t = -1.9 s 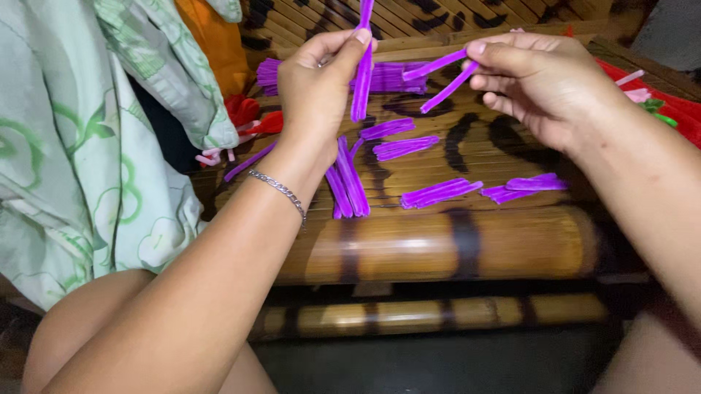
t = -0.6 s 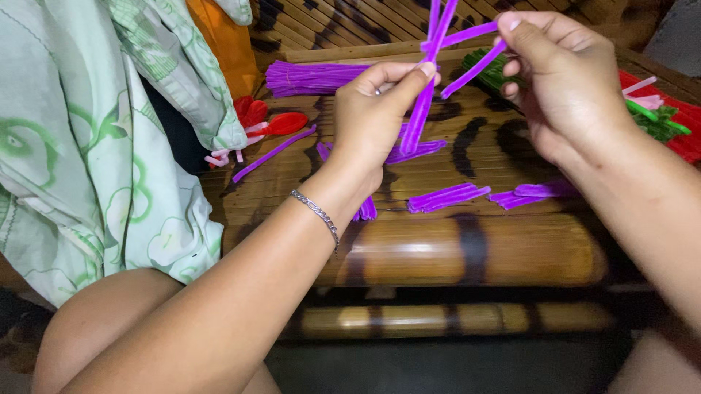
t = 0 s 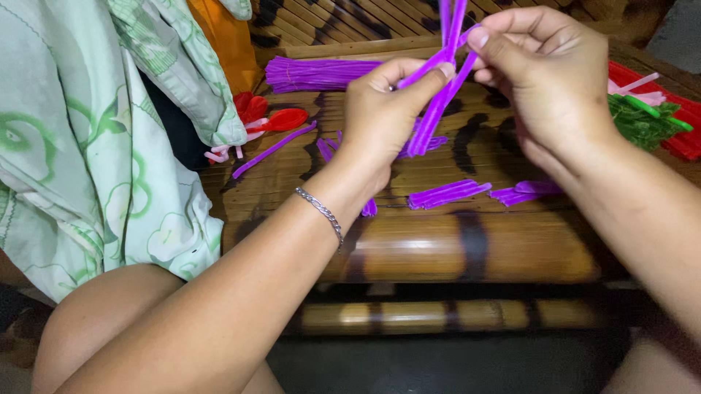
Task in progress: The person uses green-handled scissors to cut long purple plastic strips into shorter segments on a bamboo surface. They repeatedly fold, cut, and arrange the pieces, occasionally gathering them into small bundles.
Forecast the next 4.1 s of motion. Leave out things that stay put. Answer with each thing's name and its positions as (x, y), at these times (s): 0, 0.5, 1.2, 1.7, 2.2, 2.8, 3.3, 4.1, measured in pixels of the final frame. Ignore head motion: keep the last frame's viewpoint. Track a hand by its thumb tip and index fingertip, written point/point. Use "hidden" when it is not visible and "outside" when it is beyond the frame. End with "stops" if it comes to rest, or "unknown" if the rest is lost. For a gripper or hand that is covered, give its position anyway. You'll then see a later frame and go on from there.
short folded purple pipe cleaner: (451, 61) (449, 93) (444, 104) hidden hidden hidden hidden hidden
left hand: (446, 72)/(444, 82) (450, 79)/(445, 84) (438, 80)/(440, 81) (441, 74)/(433, 82) (441, 63)/(443, 69) (444, 65)/(443, 72) (447, 64)/(445, 67) (440, 65)/(438, 69)
right hand: (478, 33)/(484, 28) (462, 58)/(462, 49) (458, 76)/(448, 66) (442, 59)/(445, 47) (464, 37)/(469, 40) (462, 53)/(462, 42) (473, 47)/(467, 49) (464, 57)/(453, 63)

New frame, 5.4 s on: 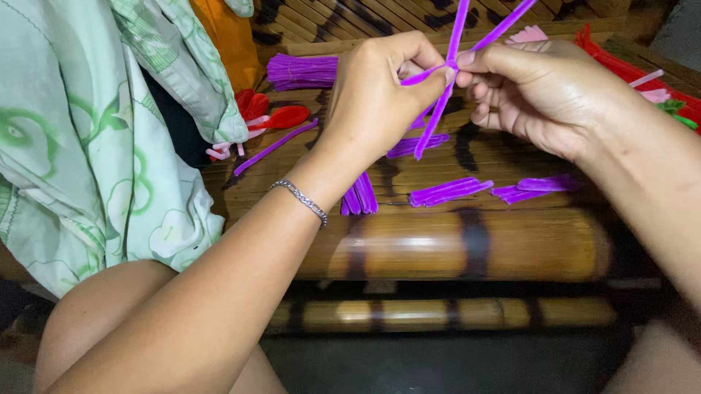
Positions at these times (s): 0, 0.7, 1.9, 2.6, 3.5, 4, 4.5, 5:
purple pipe cleaner bundle with two long ends: (451, 68) (459, 65) (464, 54) (451, 67) (430, 58) (413, 61) (420, 81) (441, 60)
left hand: (449, 71)/(439, 72) (450, 64)/(465, 73) (458, 37)/(471, 51) (441, 70)/(449, 76) (434, 63)/(438, 76) (420, 69)/(420, 81) (424, 108)/(417, 111) (420, 84)/(428, 87)
right hand: (468, 57)/(468, 71) (472, 52)/(453, 67) (487, 37)/(475, 41) (468, 53)/(455, 62) (454, 76)/(460, 67) (441, 71)/(433, 72) (444, 94)/(432, 101) (462, 73)/(452, 83)

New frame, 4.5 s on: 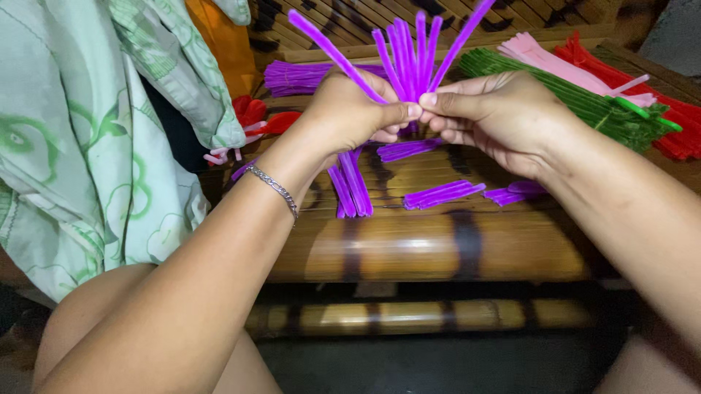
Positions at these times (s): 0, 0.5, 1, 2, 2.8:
purple pipe cleaner bundle with two long ends: (411, 83) (431, 63) (425, 81) (458, 84) (354, 90)
left hand: (416, 110)/(409, 113) (412, 86)/(420, 90) (421, 101)/(425, 107) (440, 101)/(451, 109) (348, 100)/(346, 108)
right hand: (435, 96)/(423, 103) (452, 75)/(443, 85) (445, 98)/(437, 104) (453, 56)/(427, 74) (477, 152)/(443, 135)

